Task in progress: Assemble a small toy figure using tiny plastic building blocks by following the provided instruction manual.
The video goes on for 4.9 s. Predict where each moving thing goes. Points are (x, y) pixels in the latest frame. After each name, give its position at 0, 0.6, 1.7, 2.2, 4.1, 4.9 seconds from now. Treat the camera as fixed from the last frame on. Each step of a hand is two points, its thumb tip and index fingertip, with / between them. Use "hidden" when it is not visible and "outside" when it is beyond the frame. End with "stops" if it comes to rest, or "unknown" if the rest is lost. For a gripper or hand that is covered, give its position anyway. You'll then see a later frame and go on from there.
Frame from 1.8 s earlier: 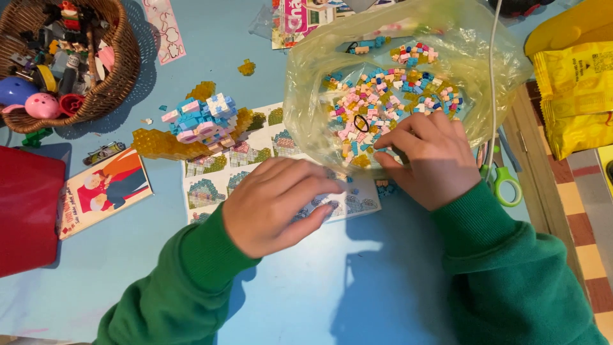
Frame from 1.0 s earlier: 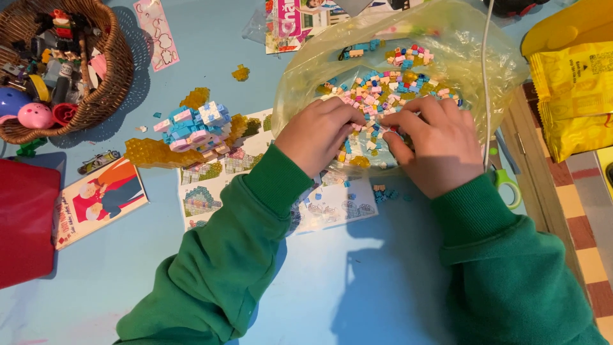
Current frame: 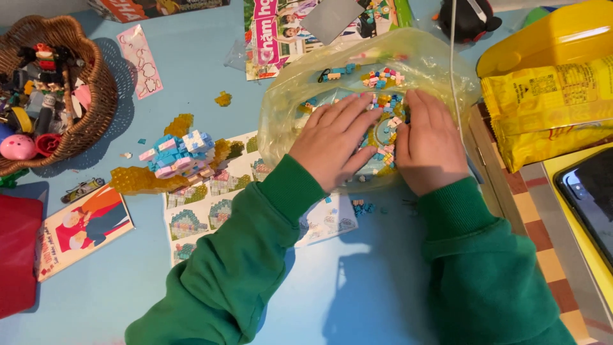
left hand: (370, 146)/(375, 115) (357, 149)/(365, 125) (329, 134)/(340, 99) (326, 134)/(342, 90) outside (277, 175)/(307, 156)
right hand: (404, 122)/(408, 92) (384, 146)/(382, 116) (404, 120)/(389, 113) (394, 129)/(390, 122) (388, 131)/(389, 119) (384, 145)/(377, 131)

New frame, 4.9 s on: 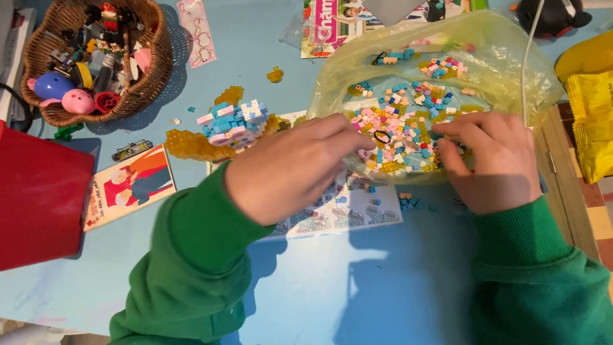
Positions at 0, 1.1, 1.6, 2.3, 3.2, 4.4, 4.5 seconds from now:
small light blue building blocks: hidden hidden hidden hidden (401, 139) (377, 140) (383, 144)
left hand: (336, 161)/(370, 144) (333, 142)/(344, 151) (344, 145)/(362, 155) (396, 159)/(421, 132) (393, 137)/(406, 138) (374, 125)/(398, 125) (377, 122)/(406, 128)
right hand: (444, 144)/(439, 129) (493, 130)/(482, 114) (468, 139)/(471, 138) (422, 161)/(425, 148) (458, 141)/(451, 127) (437, 146)/(438, 144) (422, 143)/(426, 141)

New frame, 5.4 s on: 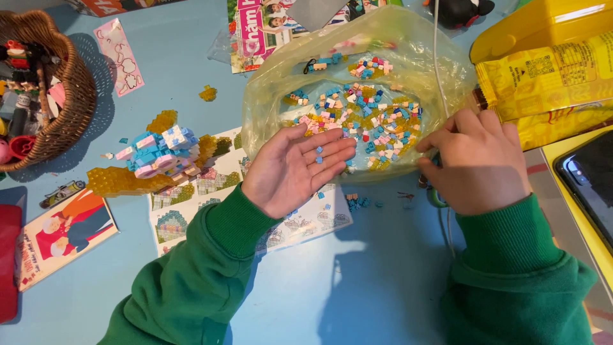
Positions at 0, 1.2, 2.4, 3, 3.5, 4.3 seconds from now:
small light blue building blocks: (319, 155) (327, 161) (328, 163) (262, 192) (235, 208) (237, 201)
left hand: (306, 127)/(343, 132) (310, 129)/(351, 142) (311, 132)/(354, 142) (232, 162)/(288, 163) (203, 182)/(257, 179) (211, 177)/(258, 173)
right hand: (421, 158)/(425, 147) (400, 134)/(398, 126) (390, 131)/(379, 117) (370, 204)/(364, 198) (357, 148)/(363, 138) (339, 101)/(319, 90)

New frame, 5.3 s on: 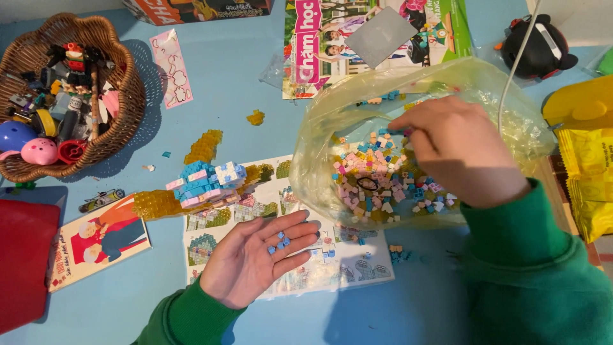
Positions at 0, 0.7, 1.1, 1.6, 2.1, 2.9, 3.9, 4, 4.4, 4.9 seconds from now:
right hand: (415, 127)/(392, 125) (458, 110)/(427, 87) (469, 115)/(444, 105) (437, 110)/(426, 104) (479, 108)/(457, 103) (500, 124)/(467, 131) (477, 144)/(461, 155) (475, 145)/(460, 155) (455, 146)/(457, 160) (449, 141)/(461, 158)

